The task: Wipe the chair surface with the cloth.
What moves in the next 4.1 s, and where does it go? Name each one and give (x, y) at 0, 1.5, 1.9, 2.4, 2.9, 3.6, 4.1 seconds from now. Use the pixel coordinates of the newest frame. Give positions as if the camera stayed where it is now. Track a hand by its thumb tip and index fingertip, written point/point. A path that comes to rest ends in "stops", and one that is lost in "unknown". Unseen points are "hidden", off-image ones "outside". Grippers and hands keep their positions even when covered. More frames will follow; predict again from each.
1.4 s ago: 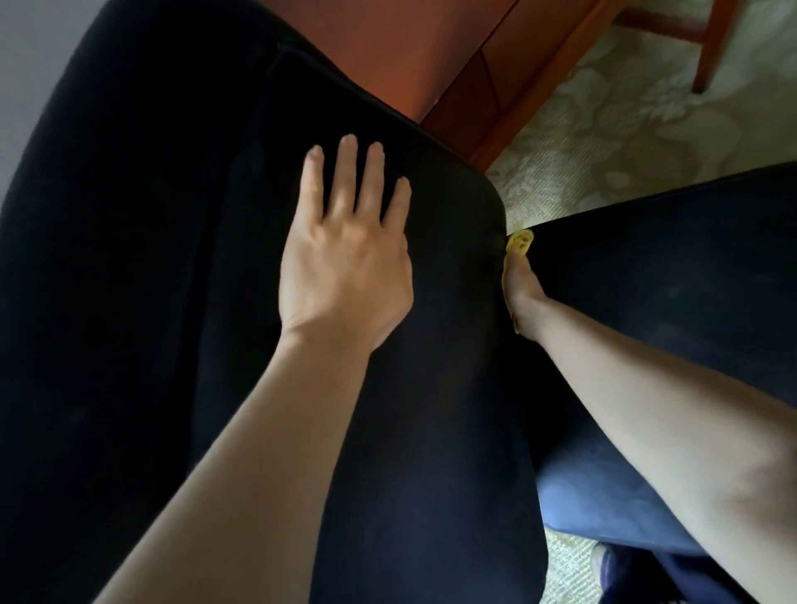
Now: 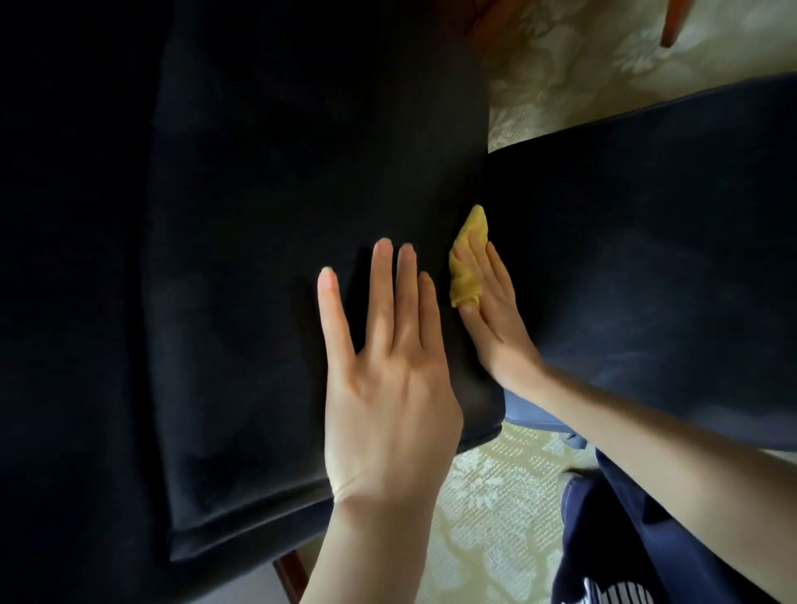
yellow cloth: (470, 255) (444, 270) (487, 285) (473, 157) (271, 220) (424, 124) (187, 28)
left hand: (419, 334)/(402, 259) (400, 255)/(388, 203) (399, 253)/(388, 203) (392, 252)/(403, 196) (233, 327)/(204, 239) (110, 250)/outside (132, 283)/outside
right hand: (458, 289)/(461, 242) (425, 296)/(435, 248) (477, 283)/(488, 259) (465, 157)/(480, 121) (235, 315)/(203, 255) (409, 87)/(436, 68) (183, 107)/outside

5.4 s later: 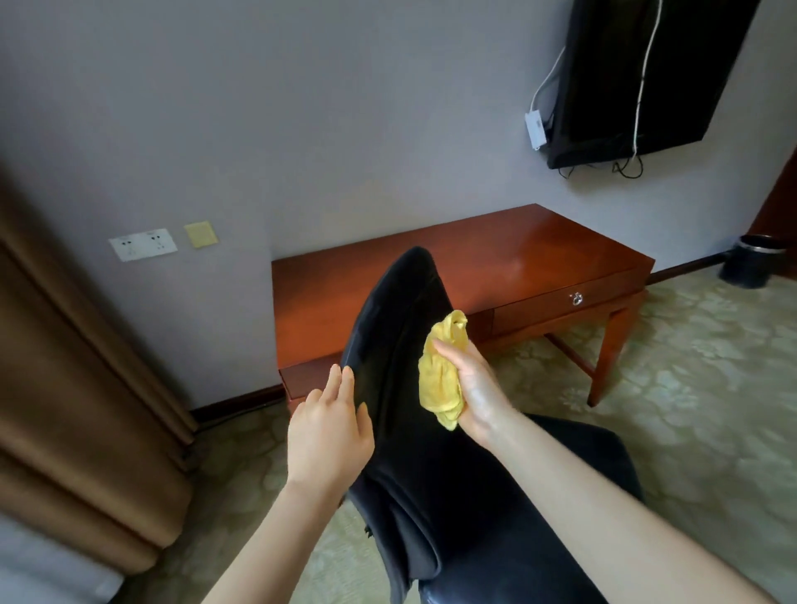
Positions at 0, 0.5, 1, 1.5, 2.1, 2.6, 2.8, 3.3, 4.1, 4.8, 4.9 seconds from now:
yellow cloth: (442, 370) (460, 370) (483, 403) (525, 473) (765, 556) outside outside outside outside outside outside
black leather swivel chair: (442, 461) (480, 495) (530, 558) outside outside outside outside outside outside outside outside
left hand: (363, 399)/(345, 360) (422, 485)/(387, 490) outside outside outside outside outside/(709, 525) (717, 562)/(629, 579) (745, 569)/(634, 512) (779, 574)/outside (776, 574)/outside
right hand: (429, 342)/(429, 331) (432, 370)/(434, 339) (462, 421)/(453, 378) (520, 510)/(496, 458) (771, 594)/(768, 592) outside outside outside outside outside outside

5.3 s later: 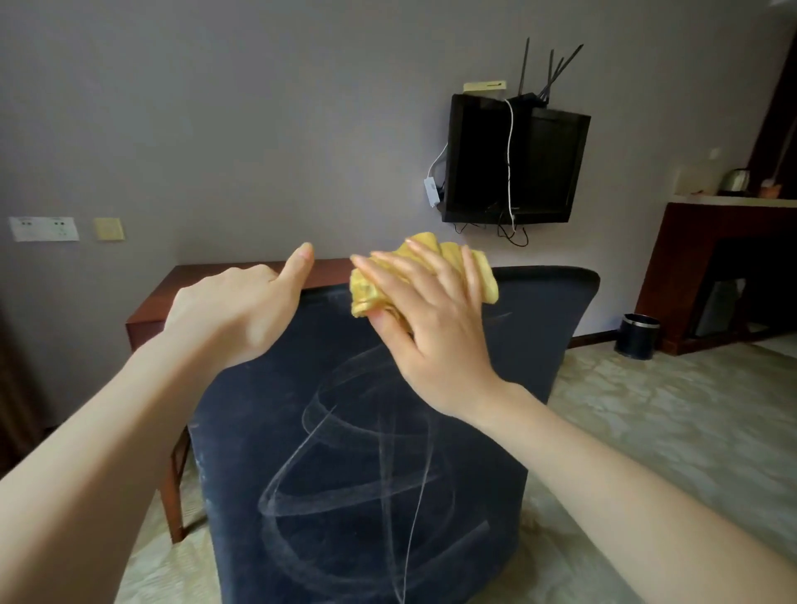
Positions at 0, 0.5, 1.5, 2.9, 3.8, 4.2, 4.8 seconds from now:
yellow cloth: (417, 276) (404, 301) (501, 293) (481, 298) (409, 303) (547, 286) (551, 284)
black leather swivel chair: (374, 436) (368, 436) (358, 446) (360, 444) (357, 443) (356, 442) (364, 435)
left hand: (300, 245)/(274, 311) (303, 246)/(269, 320) (276, 239)/(279, 275) (283, 237)/(267, 294) (277, 239)/(262, 295) (280, 245)/(245, 310) (305, 226)/(267, 261)
right hand: (371, 298)/(356, 257) (328, 257)/(344, 264) (462, 265)/(462, 267) (439, 289)/(432, 265) (382, 299)/(379, 263) (548, 254)/(542, 262) (567, 244)/(544, 263)

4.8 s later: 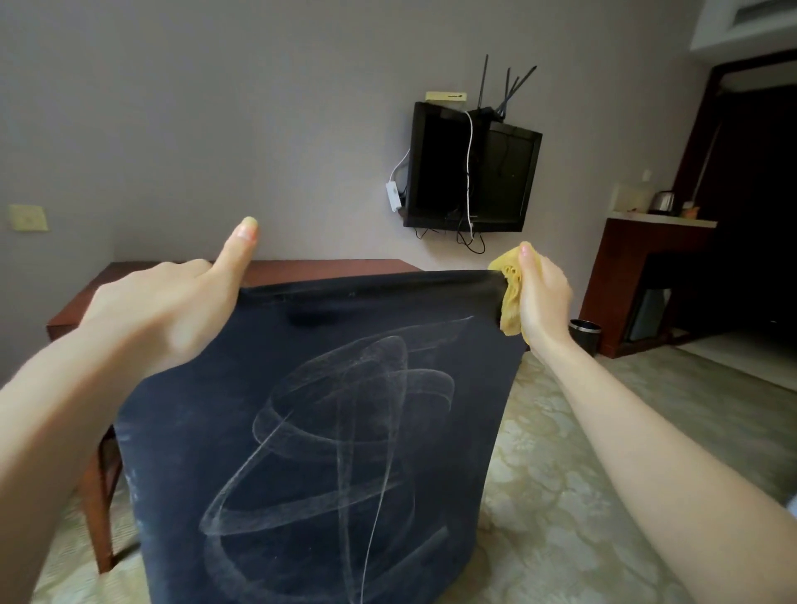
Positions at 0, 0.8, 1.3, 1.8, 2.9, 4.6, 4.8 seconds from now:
yellow cloth: (511, 286) (226, 289) (161, 324) (284, 310) (197, 350) hidden (324, 319)
black leather swivel chair: (324, 442) (310, 467) (301, 460) (302, 466) (325, 455) hidden (336, 461)
left hand: (262, 216)/(217, 256) outside/(84, 307) unknown
right hand: (525, 248)/(504, 266) (112, 306)/(148, 279) (129, 367)/(97, 283) (219, 334)/(211, 296) (161, 419)/(132, 358) unknown

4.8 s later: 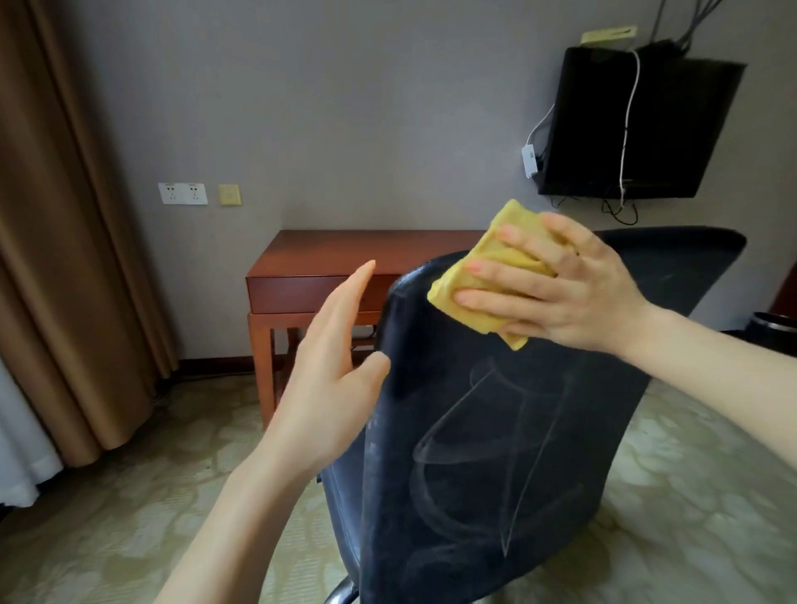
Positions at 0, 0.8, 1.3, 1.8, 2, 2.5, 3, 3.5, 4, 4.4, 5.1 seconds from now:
yellow cloth: (501, 274) (428, 249) (559, 290) (455, 243) (434, 257) (558, 334) (535, 239) (500, 319) (629, 288) (503, 263) (521, 411)
black leather swivel chair: (504, 405) (513, 391) (500, 390) (482, 392) (487, 389) (479, 396) (470, 392) (467, 391) (459, 400) (454, 390) (460, 401)
left hand: (378, 349)/(382, 254) (426, 357)/(394, 233) (415, 345)/(388, 233) (359, 338)/(336, 239) (350, 319)/(349, 215) (390, 327)/(416, 223) (405, 323)/(416, 221) (377, 321)/(393, 219) (387, 326)/(401, 219) (364, 328)/(372, 223) (468, 337)/(505, 221)
right hand: (481, 297)/(453, 272) (406, 262)/(406, 220) (528, 305)/(525, 268) (449, 230)/(447, 199) (420, 271)/(388, 248) (564, 329)/(516, 322) (537, 228)/(533, 195) (508, 322)/(461, 307) (621, 293)/(579, 279) (524, 259)/(481, 234) (524, 422)/(476, 406)

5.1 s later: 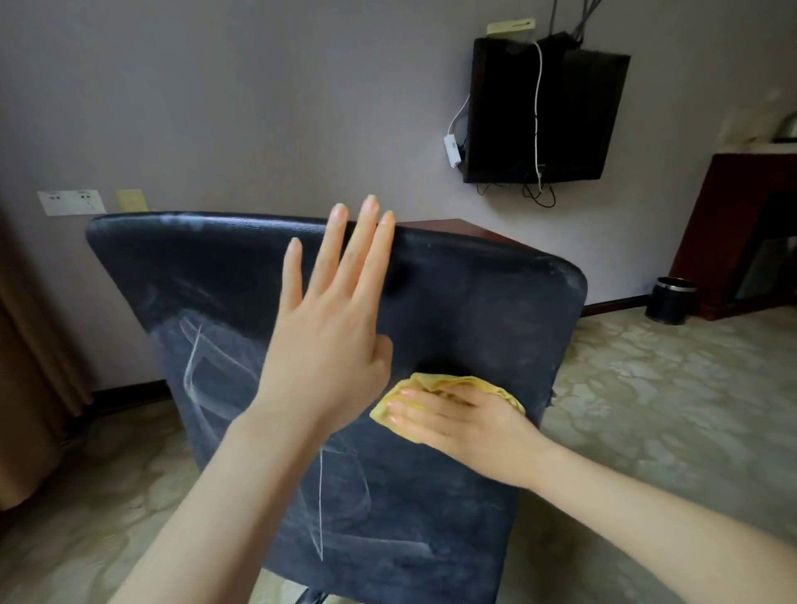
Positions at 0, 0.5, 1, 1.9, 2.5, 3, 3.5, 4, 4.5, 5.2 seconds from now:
yellow cloth: (438, 401) (516, 247) (473, 262) (540, 396) (422, 249) (483, 337) (563, 264) (536, 254) (580, 289) (571, 294)
black leather swivel chair: (355, 405) (342, 400) (344, 395) (348, 411) (348, 403) (348, 392) (349, 392) (348, 388) (351, 402) (356, 412)
left hand: (363, 335)/(382, 209) (354, 329)/(384, 217) (337, 332)/(374, 217) (370, 332)/(380, 219) (348, 327)/(382, 212) (346, 317)/(383, 214) (363, 325)/(390, 215) (367, 326)/(383, 218) stops
right hand: (442, 411)/(394, 402) (507, 253)/(473, 233) (446, 237)/(476, 233) (550, 368)/(552, 347) (415, 247)/(420, 185) (475, 351)/(448, 326) (559, 274)/(543, 245) (539, 228)/(523, 213) (589, 274)/(577, 273) (578, 280)/(580, 246)

